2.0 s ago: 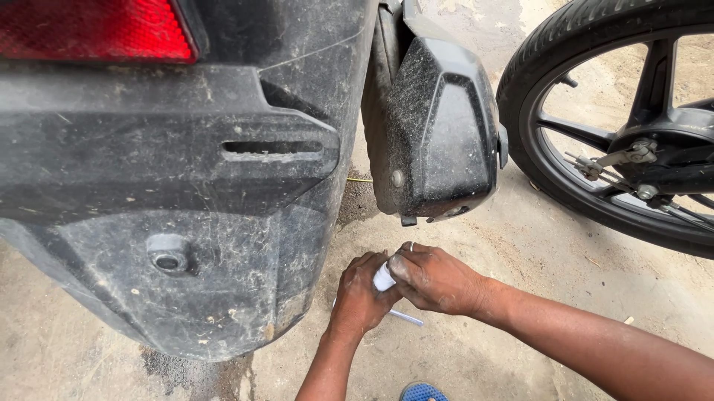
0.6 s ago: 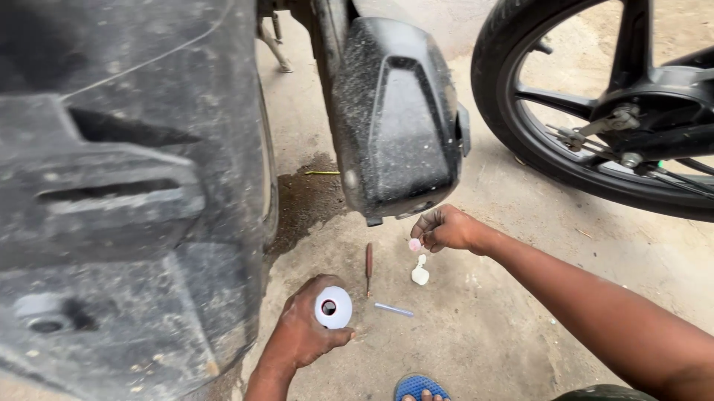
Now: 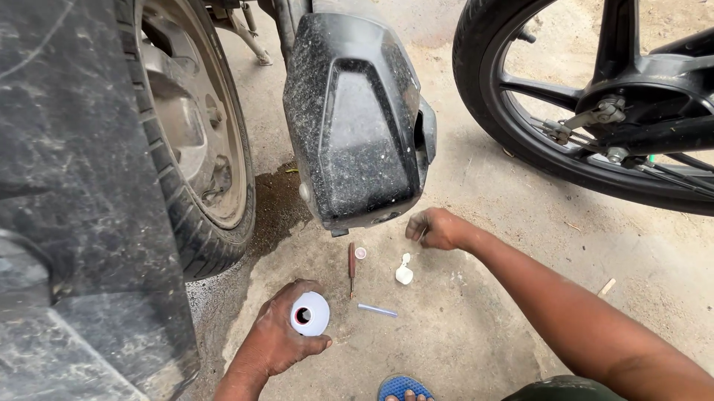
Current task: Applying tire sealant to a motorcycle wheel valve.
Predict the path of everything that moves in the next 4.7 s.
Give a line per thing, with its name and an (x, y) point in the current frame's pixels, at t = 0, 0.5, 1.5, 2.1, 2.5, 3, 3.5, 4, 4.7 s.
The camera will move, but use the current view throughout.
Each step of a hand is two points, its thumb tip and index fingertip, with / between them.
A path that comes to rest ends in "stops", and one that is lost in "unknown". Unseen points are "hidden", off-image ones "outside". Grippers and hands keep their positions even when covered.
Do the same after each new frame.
white sealant bottle with orange label: (310, 314) (309, 310) (335, 313) (331, 310) (328, 302) (328, 299) (323, 301) (336, 301) (334, 302)
white flip-top nozzle cap: (404, 273) (406, 273) (335, 306) (333, 311) (336, 301) (330, 299) (326, 296) (331, 308) (343, 288)
left hand: (327, 347)/(322, 295) (334, 333)/(316, 282) (347, 332)/(342, 284) (349, 337)/(330, 275) (347, 327)/(336, 277) (347, 325)/(325, 267) (340, 330)/(327, 271) (346, 322)/(330, 269) (351, 322)/(330, 270)
right hand: (426, 238)/(411, 233) (398, 294)/(400, 265) (351, 330)/(321, 314) (329, 344)/(328, 283) (332, 326)/(340, 279) (336, 320)/(313, 289) (345, 311)/(312, 276) (337, 319)/(318, 295) (353, 313)/(332, 256)

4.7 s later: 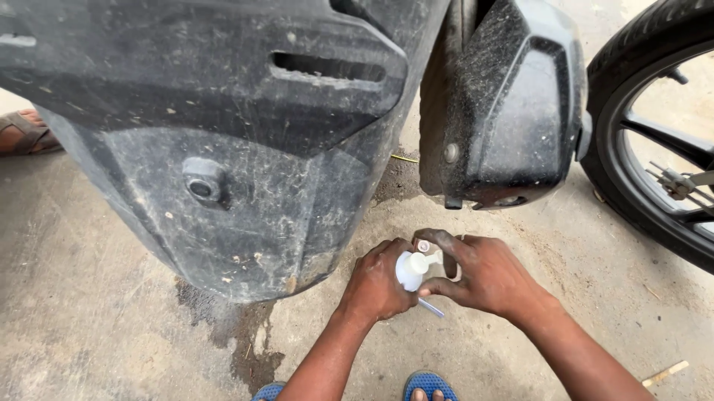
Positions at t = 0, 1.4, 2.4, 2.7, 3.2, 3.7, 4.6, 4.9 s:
white sealant bottle with orange label: (407, 273) (390, 272) (401, 277) (401, 276) (406, 279) (401, 283) (394, 288) (393, 283)
white flip-top nozzle cap: (419, 263) (400, 265) (410, 269) (411, 267) (419, 271) (426, 279) (437, 284) (426, 272)
thin translucent blue tube: (431, 307) hidden (445, 256) (432, 263) (430, 268) (437, 274) hidden hidden
left hand: (418, 295)/(410, 245) (416, 283)/(401, 247) (407, 301)/(408, 253) (408, 297)/(410, 252) (408, 302)/(416, 258) (411, 306)/(424, 267) (421, 307)/(428, 267) (427, 294)/(422, 247)
right hand: (426, 286)/(418, 232) (407, 279)/(399, 251) (440, 260)/(443, 248) (433, 275)/(431, 259) (446, 275)/(443, 265) (439, 281)/(441, 276) (446, 279)/(462, 292) (439, 271)/(446, 291)

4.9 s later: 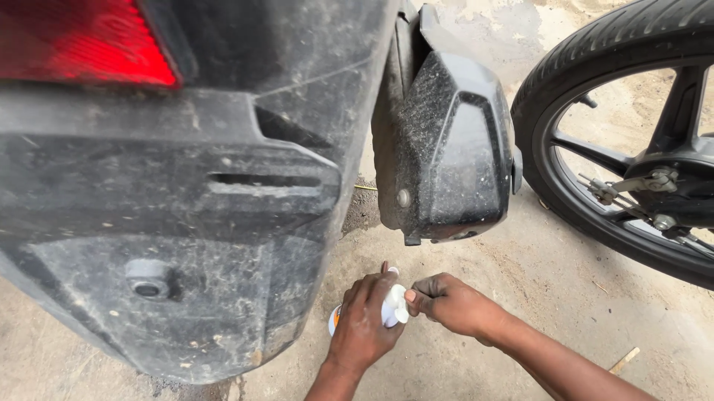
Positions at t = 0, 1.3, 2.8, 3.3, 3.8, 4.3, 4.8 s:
white sealant bottle with orange label: (368, 313) (387, 311) hidden (413, 369) (444, 377) (567, 258) (507, 322)
white flip-top nozzle cap: (399, 297) (396, 269) hidden (418, 334) (438, 306) (641, 241) (553, 272)
thin translucent blue tube: hidden (472, 280) (501, 243) (430, 308) (450, 314) (491, 328) (491, 328)
left hand: (403, 319)/(393, 274) (411, 312)/(399, 249) unknown
right hand: (411, 296)/(420, 313) (438, 274)/(432, 289) (452, 253)/(451, 265) (414, 311)/(420, 310) (441, 382)/(438, 283) (564, 255)/(603, 222) (505, 299)/(531, 263)

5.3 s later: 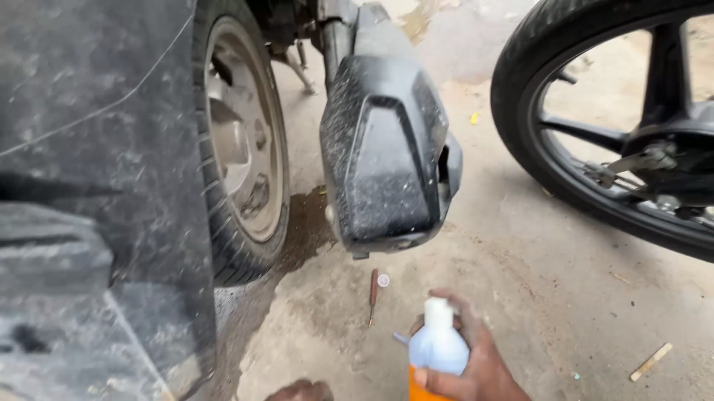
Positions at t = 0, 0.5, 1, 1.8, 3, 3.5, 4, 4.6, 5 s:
white sealant bottle with orange label: (437, 365) (465, 355) (487, 318) (476, 334) hidden (573, 325) (532, 372) (596, 331) (535, 358)
white flip-top nozzle cap: (438, 311) (483, 286) (553, 266) (529, 271) hidden (701, 245) (599, 324) outside (645, 279)
left hand: (320, 390)/(315, 386) (340, 392)/(332, 383) outside/(327, 381) (332, 380)/(320, 366) (343, 364)/(333, 361) unknown
right hand: (438, 349)/(457, 285) (481, 317)/(496, 276) (492, 301)/(518, 266) (492, 300)/(516, 265) unknown

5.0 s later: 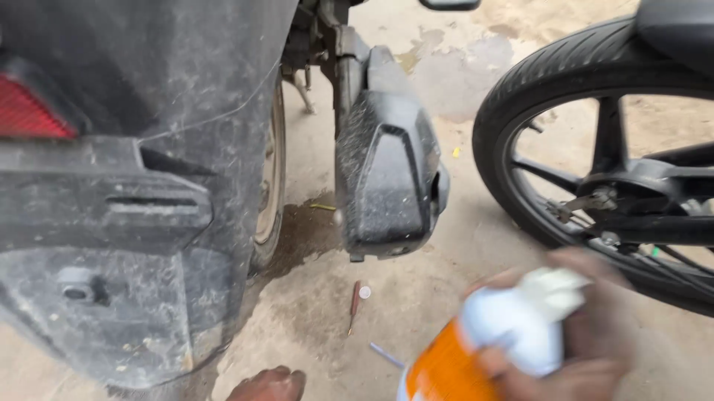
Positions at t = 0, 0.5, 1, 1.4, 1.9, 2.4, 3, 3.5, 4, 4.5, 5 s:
white sealant bottle with orange label: (480, 356) (460, 345) (380, 375) (350, 352) (333, 336) (331, 325) (327, 326) (335, 323) (341, 326) (349, 320) (350, 321)
white flip-top nozzle cap: (553, 292) (546, 281) (380, 329) (355, 353) (335, 334) (329, 324) (326, 325) (336, 320) (350, 318) (359, 311) (360, 313)
thin translucent blue tube: (387, 355) (387, 355) (387, 355) (387, 355) (387, 355) (372, 343) (363, 335) (366, 329) (301, 328) (303, 317) (309, 317)
left hand: (307, 399)/(290, 387) outside/(290, 388) outside/(355, 330) (362, 384)/(346, 319) (351, 351)/(327, 301) (349, 340)/(326, 297) (348, 343)/(325, 295) (349, 344)/(329, 298) (346, 348)/(343, 299) (353, 345)/(350, 292) (352, 346)/(349, 294)
right hand: (516, 313)/(555, 264) (479, 323)/(535, 264) (363, 380)/(371, 314) (327, 379)/(337, 319) (327, 353)/(334, 321) (343, 356)/(348, 337) (381, 340)/(384, 335) (387, 333)/(390, 326) (357, 324)/(358, 310) (358, 317)/(356, 302) (360, 319)/(361, 304)

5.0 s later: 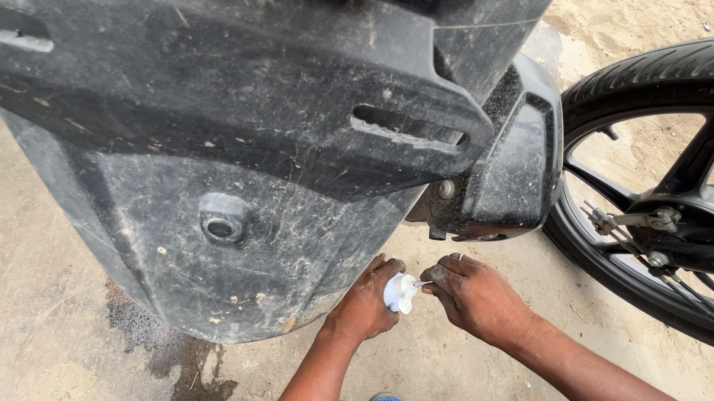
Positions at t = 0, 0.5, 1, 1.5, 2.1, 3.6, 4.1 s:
white sealant bottle with orange label: (395, 293) (391, 298) (375, 297) (367, 300) (378, 301) stops
white flip-top nozzle cap: (407, 286) (409, 292) (418, 297) (419, 300) (424, 292) stops
thin translucent blue tube: (424, 283) (421, 288) hidden hidden (434, 292) hidden (439, 288)
left hand: (394, 318)/(398, 265) (391, 318)/(402, 269) (395, 315)/(411, 274) (392, 314)/(408, 282) (395, 311)/(409, 271) stops
right hand: (427, 294)/(427, 279) (421, 295)/(433, 286) (429, 290)/(445, 302) (428, 298)/(445, 299) (440, 300)/(446, 292) (430, 291)/(442, 289) (440, 301)/(441, 282)

